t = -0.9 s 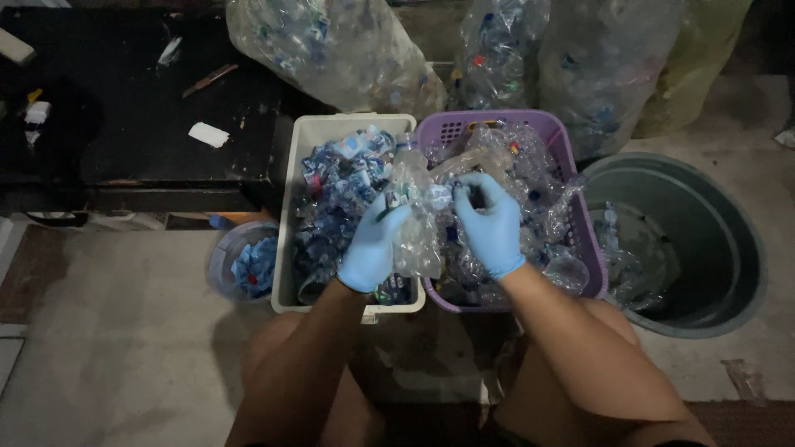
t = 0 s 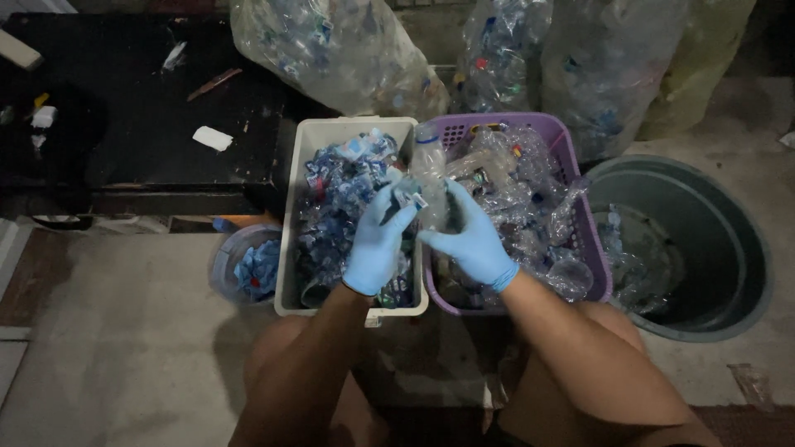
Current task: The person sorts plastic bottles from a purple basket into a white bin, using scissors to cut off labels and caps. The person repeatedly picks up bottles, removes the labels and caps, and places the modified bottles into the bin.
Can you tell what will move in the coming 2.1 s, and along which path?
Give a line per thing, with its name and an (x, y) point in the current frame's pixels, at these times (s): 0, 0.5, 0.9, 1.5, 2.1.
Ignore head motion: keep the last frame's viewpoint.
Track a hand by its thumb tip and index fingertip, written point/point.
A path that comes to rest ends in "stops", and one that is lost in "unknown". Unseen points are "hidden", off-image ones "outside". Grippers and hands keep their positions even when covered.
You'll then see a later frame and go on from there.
clear plastic bottle: (431, 184) (424, 190) (423, 201) (462, 188) (477, 171)
blue and white bottle label: (409, 194) (403, 212) hidden hidden hidden
left hand: (427, 201)/(404, 177) (428, 210)/(418, 203) (419, 215)/(411, 206) (372, 216)/(359, 200) (394, 213)/(378, 194)
right hand: (419, 234)/(439, 177) (419, 238)/(424, 199) (421, 237)/(432, 203) (441, 235)/(450, 214) (452, 226)/(462, 214)

